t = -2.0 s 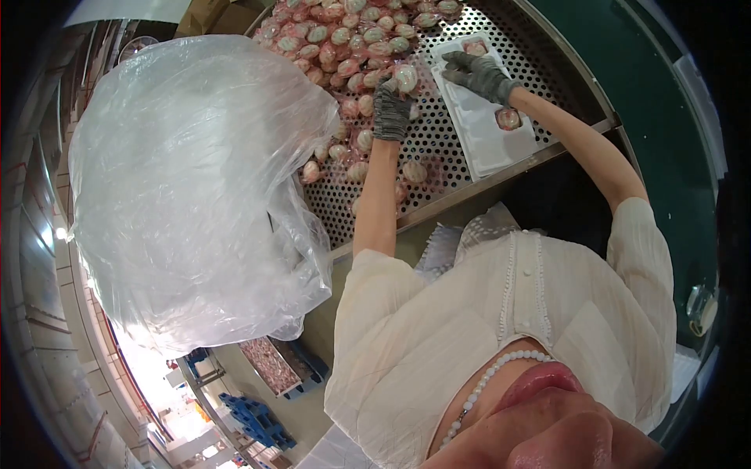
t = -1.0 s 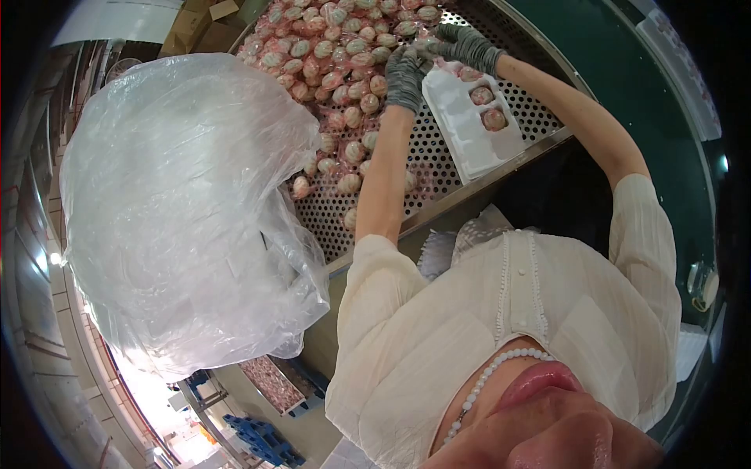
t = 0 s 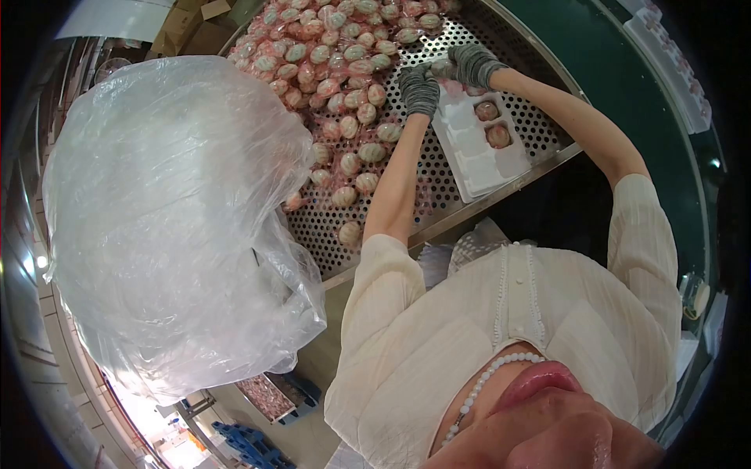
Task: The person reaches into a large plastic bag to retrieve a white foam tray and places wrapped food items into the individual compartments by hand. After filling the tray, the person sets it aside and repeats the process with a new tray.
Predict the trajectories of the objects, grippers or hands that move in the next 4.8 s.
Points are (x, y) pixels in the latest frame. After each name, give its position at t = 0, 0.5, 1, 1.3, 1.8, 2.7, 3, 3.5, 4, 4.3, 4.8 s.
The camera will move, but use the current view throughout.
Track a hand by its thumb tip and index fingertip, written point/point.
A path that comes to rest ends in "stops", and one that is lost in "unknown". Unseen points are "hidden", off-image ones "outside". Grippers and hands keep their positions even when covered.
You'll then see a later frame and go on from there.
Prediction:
wrapped egg: hidden hidden hidden hidden hidden hidden hidden hidden (364, 108) (398, 101) (446, 109)
left hand: (425, 76)/(425, 68) (434, 89)/(427, 73) (432, 80)/(426, 71) (432, 78)/(430, 69) (431, 80)/(427, 71) (436, 91)/(431, 78) (439, 91)/(433, 80) (380, 102)/(360, 92) (356, 105)/(345, 100) (369, 103)/(373, 100) (424, 99)/(427, 94)
right hand: (446, 71)/(455, 60) (434, 72)/(436, 58) (442, 66)/(443, 60) (444, 64)/(443, 60) (443, 65)/(443, 59) (444, 61)/(444, 59) (443, 65)/(450, 67) (439, 70)/(444, 68) (443, 80)/(433, 70) (449, 92)/(443, 79) (467, 125)/(458, 79)

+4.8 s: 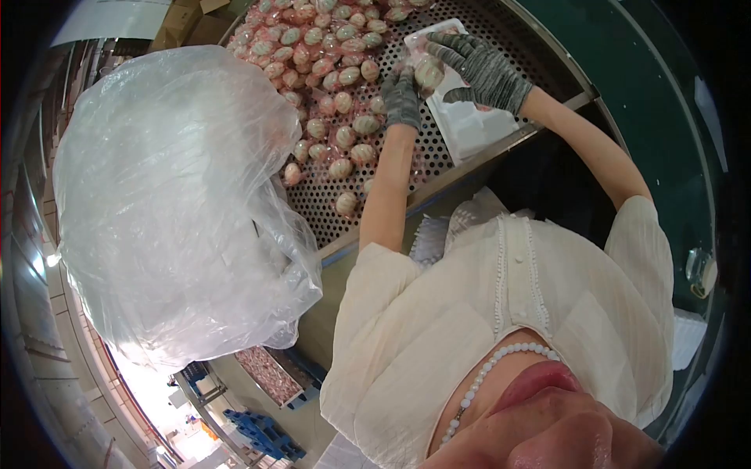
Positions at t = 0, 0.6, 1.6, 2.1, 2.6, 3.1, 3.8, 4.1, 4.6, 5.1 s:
wrapped egg: (428, 74) (437, 60) (436, 55) (436, 61) (435, 58) (511, 61) (613, 145) (617, 157) (601, 220) hidden
left hand: (408, 67)/(411, 63) (423, 53)/(419, 51) (422, 54)/(418, 54) (419, 62)/(421, 62) (418, 50)/(413, 48) (489, 36)/(486, 25) (610, 143)/(616, 125) (617, 163)/(623, 152) (579, 184)/(585, 178) (530, 129)/(531, 123)
right hand: (447, 86)/(433, 42) (437, 63)/(436, 49) (434, 57)/(428, 50) (443, 49)/(439, 45) (460, 52)/(455, 47) (533, 69)/(515, 52) (632, 140)/(605, 119) (633, 146)/(608, 126) (612, 224)/(599, 210) (581, 231)/(583, 236)

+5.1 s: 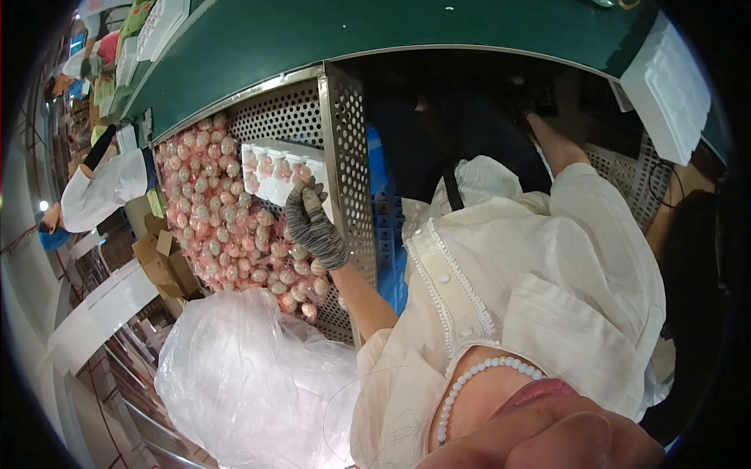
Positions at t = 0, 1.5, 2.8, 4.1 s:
wrapped egg: hidden (290, 229) (276, 200) (269, 190)
left hand: (307, 194)/(307, 184) (300, 234)/(276, 231) (267, 225)/(258, 221) (270, 208)/(261, 205)
right hand: (513, 102)/(520, 102) (518, 96)/(519, 89) (254, 216)/(263, 212) (261, 189)/(251, 185)

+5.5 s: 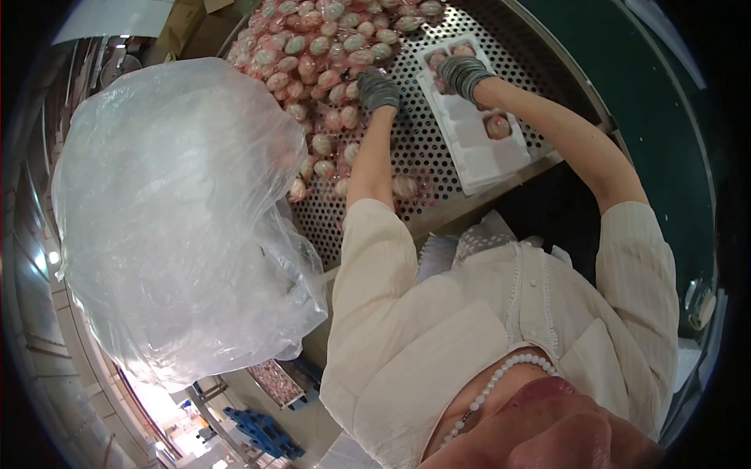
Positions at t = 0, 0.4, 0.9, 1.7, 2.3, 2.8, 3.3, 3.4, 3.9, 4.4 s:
white foam tray: (474, 117) (474, 117) (474, 117) (474, 117) (474, 117) (474, 117) (459, 95) stops
wrapped egg: (444, 83) (444, 90) (445, 103) stops
wrapped egg: (368, 77) (388, 91) (477, 74) (451, 105) (454, 109) (443, 90) stops
wrapped egg: (375, 143) (375, 143) (375, 143) (375, 143) (375, 143) (381, 146) (374, 120) (386, 119) (394, 116) (403, 107)
left hand: (388, 77)/(374, 74) (372, 101)/(370, 97) (451, 93)/(447, 83) (438, 110)/(437, 103) (446, 115)/(446, 106) (388, 155)/(379, 138) (366, 124)/(361, 117) (379, 120)/(380, 112) (382, 112)/(387, 108) (389, 104)/(398, 102)
right hand: (442, 77)/(449, 66) (438, 86)/(433, 70) (478, 75)/(470, 58) (454, 106)/(454, 93) (458, 109)/(451, 95) (493, 102)/(487, 81) (470, 98)/(466, 87) (455, 90)/(454, 75) (447, 76)/(431, 66) (439, 77)/(429, 67)

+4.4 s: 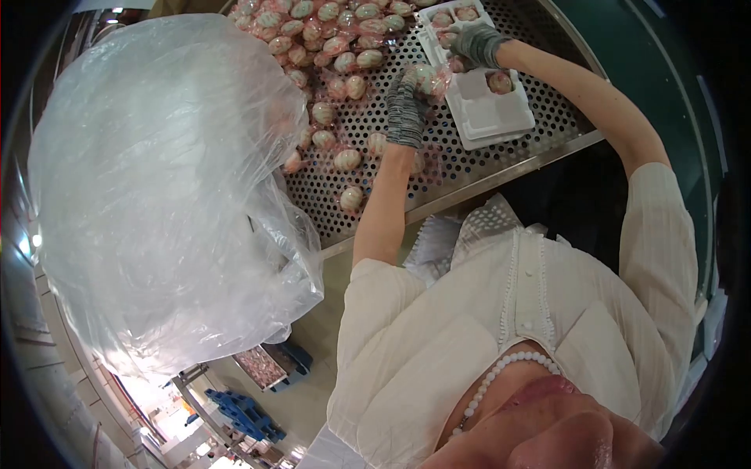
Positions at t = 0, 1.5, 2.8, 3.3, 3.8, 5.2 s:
wrapped egg: (421, 79) (480, 82) stops
wrapped egg: (425, 108) (425, 108) (425, 108) (425, 108) (426, 105) (557, 102)
left hand: (408, 74)/(416, 73) (460, 82)/(457, 73) (469, 91)/(466, 86) (477, 98)/(470, 92) (422, 98)/(415, 92) (517, 98)/(518, 90)
right hand: (458, 54)/(449, 43) (483, 93)/(478, 68) (480, 84)/(476, 73) (482, 85)/(482, 78) (476, 86)/(474, 80) (546, 104)/(536, 84)

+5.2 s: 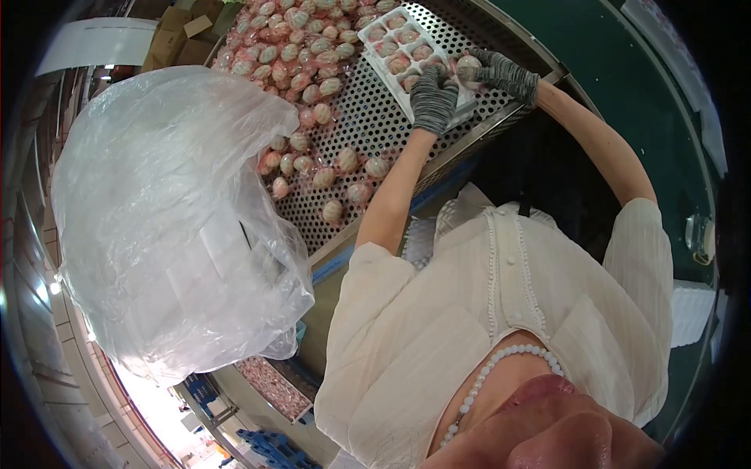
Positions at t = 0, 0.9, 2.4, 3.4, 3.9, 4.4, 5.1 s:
wrapped egg: (468, 69) (439, 71) (441, 92) hidden hidden hidden hidden
wrapped egg: (377, 166) (377, 166) (377, 166) (385, 117) (417, 87) (422, 96) (425, 101)
left hand: (444, 82)/(443, 75) (431, 87)/(429, 83) (437, 111)/(437, 99) (376, 120)/(386, 115) (398, 79)/(399, 77) (407, 99)/(410, 96) (414, 119)/(409, 104)
right hand: (465, 76)/(458, 64) (432, 79)/(442, 56) (448, 83)/(445, 76) (428, 108)/(412, 80) (423, 100)/(411, 69) (419, 101)/(428, 84) (420, 102)/(416, 89)

